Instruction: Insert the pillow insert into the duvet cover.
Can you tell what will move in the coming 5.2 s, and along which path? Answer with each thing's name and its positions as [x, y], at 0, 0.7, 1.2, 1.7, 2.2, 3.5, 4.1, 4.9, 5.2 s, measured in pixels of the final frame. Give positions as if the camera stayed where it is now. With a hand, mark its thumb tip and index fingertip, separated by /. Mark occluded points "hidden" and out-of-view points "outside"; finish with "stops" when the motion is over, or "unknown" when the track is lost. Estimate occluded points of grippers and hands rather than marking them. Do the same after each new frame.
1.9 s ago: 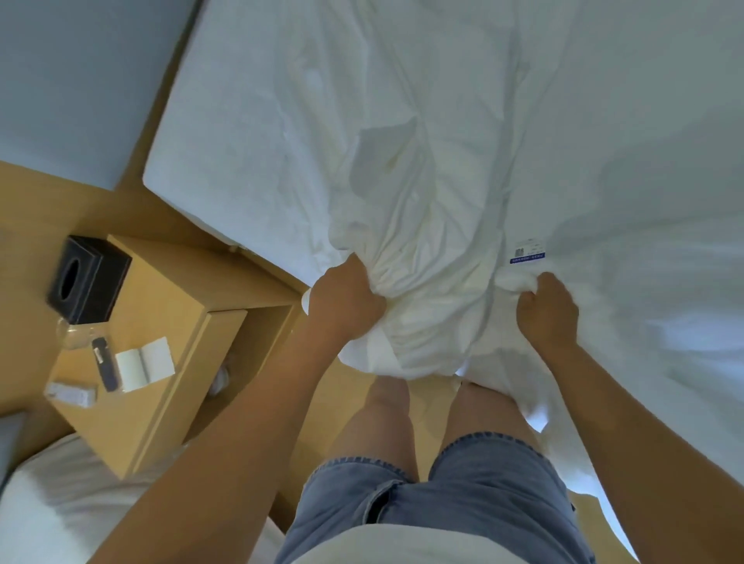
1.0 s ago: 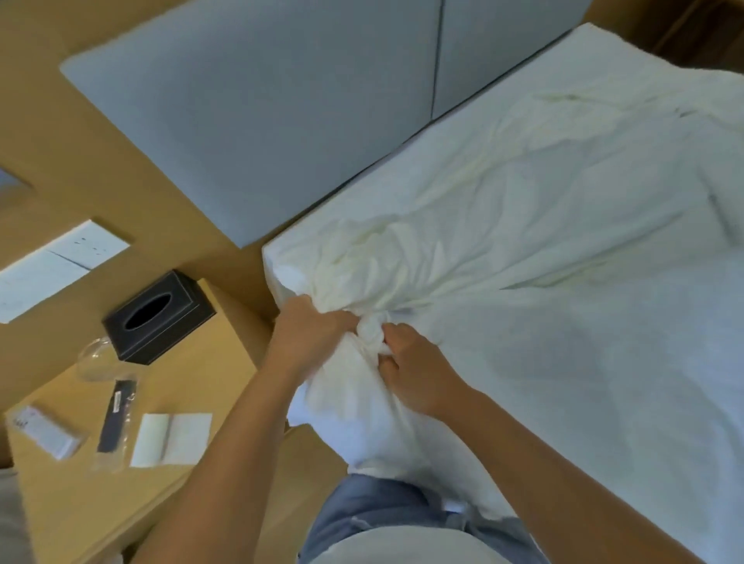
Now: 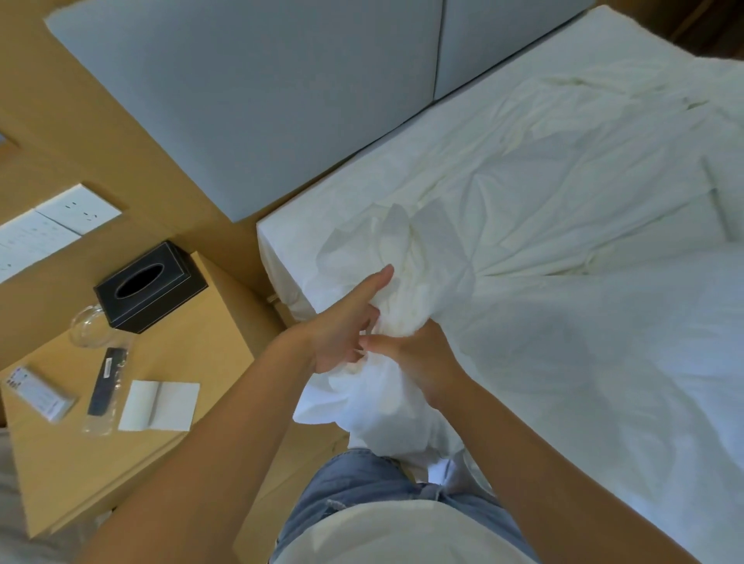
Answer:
white duvet cover: [477, 227] [467, 235] [475, 240] [470, 236] [467, 237] [466, 238] [485, 235] [476, 237] [478, 237]
white quilted duvet insert: [610, 390] [607, 397] [628, 411] [620, 409] [616, 409] [608, 399] [654, 409] [611, 391] [623, 393]
left hand: [394, 271]/[377, 299] [398, 320]/[365, 337] [399, 337]/[384, 347] [366, 317]/[337, 313] [365, 313]/[360, 308] [375, 337]/[377, 347] [385, 329]/[374, 341] [373, 334]/[366, 342] [405, 325]/[392, 330]
right hand: [361, 339]/[368, 313] [399, 350]/[387, 341] [412, 357]/[398, 348] [412, 370]/[400, 357] [408, 352]/[393, 350] [393, 336]/[382, 337] [455, 355]/[446, 347] [414, 346]/[403, 339] [446, 338]/[429, 322]

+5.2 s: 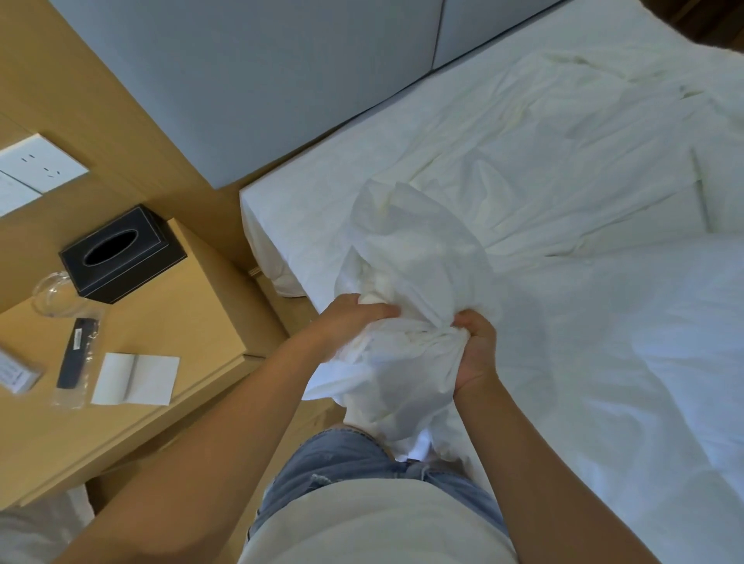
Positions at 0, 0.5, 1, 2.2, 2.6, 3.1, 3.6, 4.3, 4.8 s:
white duvet cover: [482, 215] [490, 216] [495, 215] [520, 255] [526, 258] [525, 259] [528, 256] [508, 258] [508, 256]
white quilted duvet insert: [628, 378] [640, 381] [647, 379] [652, 397] stops
left hand: [402, 303]/[387, 308] [375, 314]/[371, 312] [343, 239]/[349, 249] [359, 280]/[357, 283] [393, 302]/[378, 300] [387, 299]/[378, 301] [396, 352]/[385, 335] [390, 310]/[354, 325] [378, 324]/[375, 320]
right hand: [444, 319]/[426, 302] [448, 306]/[426, 297] [465, 316]/[463, 311] [501, 351]/[499, 355] [472, 365]/[491, 355] [445, 313]/[447, 337] [452, 403]/[459, 419] [426, 334]/[438, 370] [440, 335]/[454, 347]

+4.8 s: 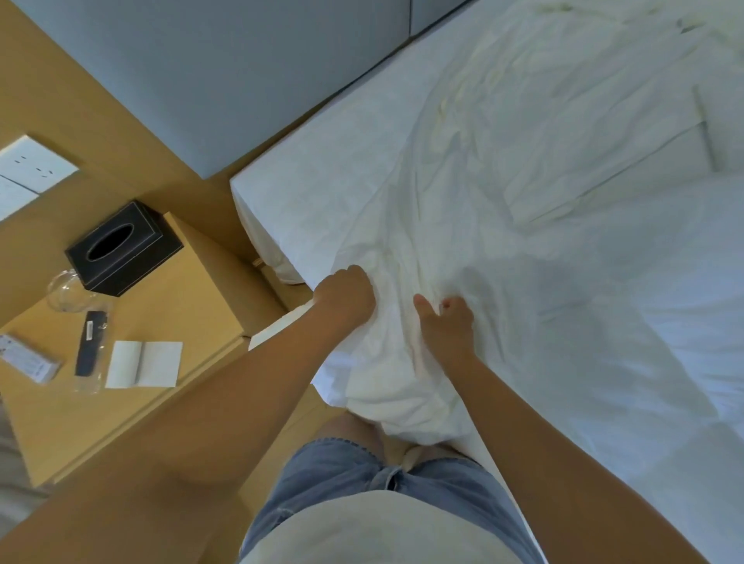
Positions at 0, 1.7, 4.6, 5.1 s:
white duvet cover: [477, 209] [363, 220] [384, 262] [378, 266]
left hand: [353, 288]/[351, 286] [366, 269]/[370, 263] [315, 247]/[311, 258] [372, 302]/[372, 312]
right hand: [413, 294]/[431, 307] [363, 268]/[359, 276] [435, 363]/[440, 352] [394, 360]/[399, 357]

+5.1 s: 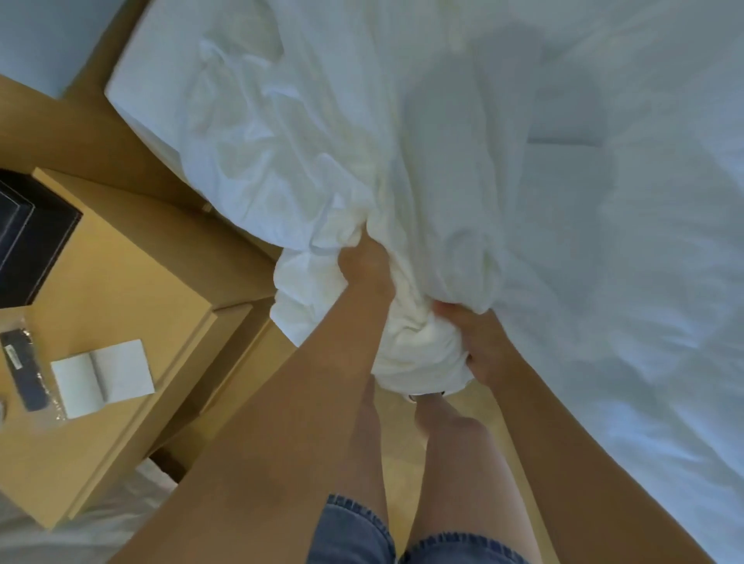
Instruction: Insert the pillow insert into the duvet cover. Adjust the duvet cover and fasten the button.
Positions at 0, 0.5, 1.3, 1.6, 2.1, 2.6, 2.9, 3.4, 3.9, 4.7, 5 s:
white duvet cover: [366, 169] [450, 221] [489, 280] outside stops
left hand: [370, 225]/[372, 238] [377, 232]/[369, 249] [529, 423]/[518, 405] outside outside outside outside outside outside outside unknown
right hand: [425, 301]/[427, 292] [568, 360]/[565, 350] [623, 493]/[630, 488] outside outside outside outside outside outside unknown

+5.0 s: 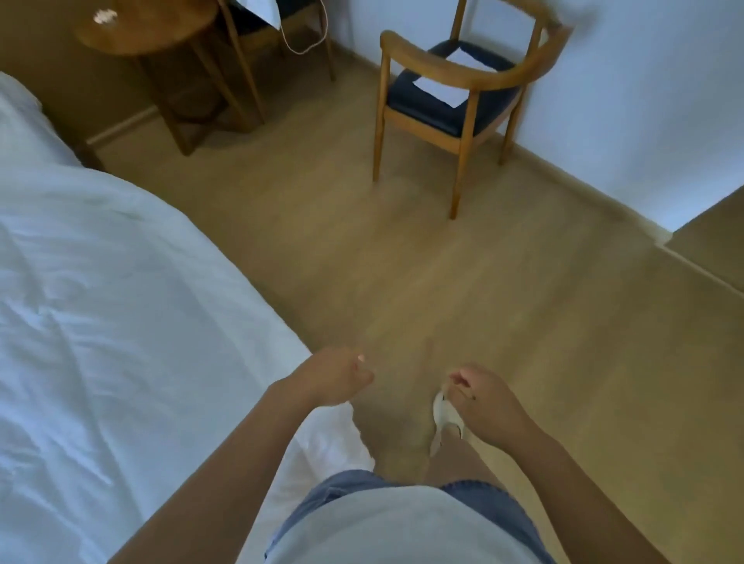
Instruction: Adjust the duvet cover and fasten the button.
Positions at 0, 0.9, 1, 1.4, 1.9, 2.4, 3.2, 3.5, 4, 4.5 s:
white duvet cover: [26, 122] [26, 122] [26, 122] [26, 122] [26, 122] [26, 122] outside outside outside outside
left hand: [368, 369]/[359, 376] [198, 135]/[193, 148] [181, 126]/[177, 141] [92, 101]/[91, 117] outside outside outside outside outside outside
right hand: [445, 381]/[449, 384] [216, 117]/[217, 123] [202, 110]/[205, 116] [113, 73]/[115, 81] outside outside outside outside outside outside

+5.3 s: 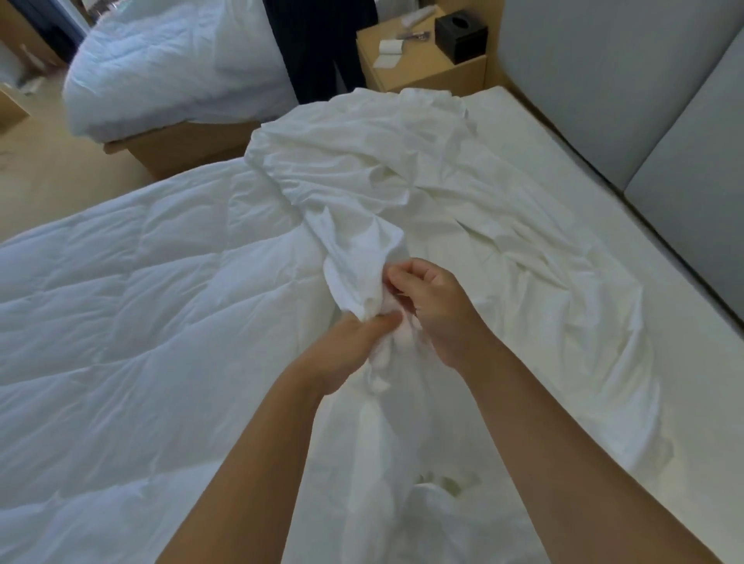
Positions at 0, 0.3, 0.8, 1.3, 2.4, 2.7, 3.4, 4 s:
white duvet cover: [453, 238] [480, 243] [534, 259] [530, 264] [507, 264] [487, 265] [438, 261] [399, 248]
left hand: [399, 310]/[411, 305] [392, 244]/[407, 263] [430, 305]/[431, 297] [434, 287]/[436, 303] [401, 273]/[415, 289] [392, 282]/[407, 298] [386, 316]/[402, 322] [340, 262]/[372, 269]
right hand: [389, 270]/[381, 282] [400, 302]/[392, 319] [435, 258]/[434, 272] [428, 309]/[424, 323] [397, 289]/[394, 293] [385, 327]/[383, 345] [384, 336]/[377, 317] [381, 309]/[373, 306]

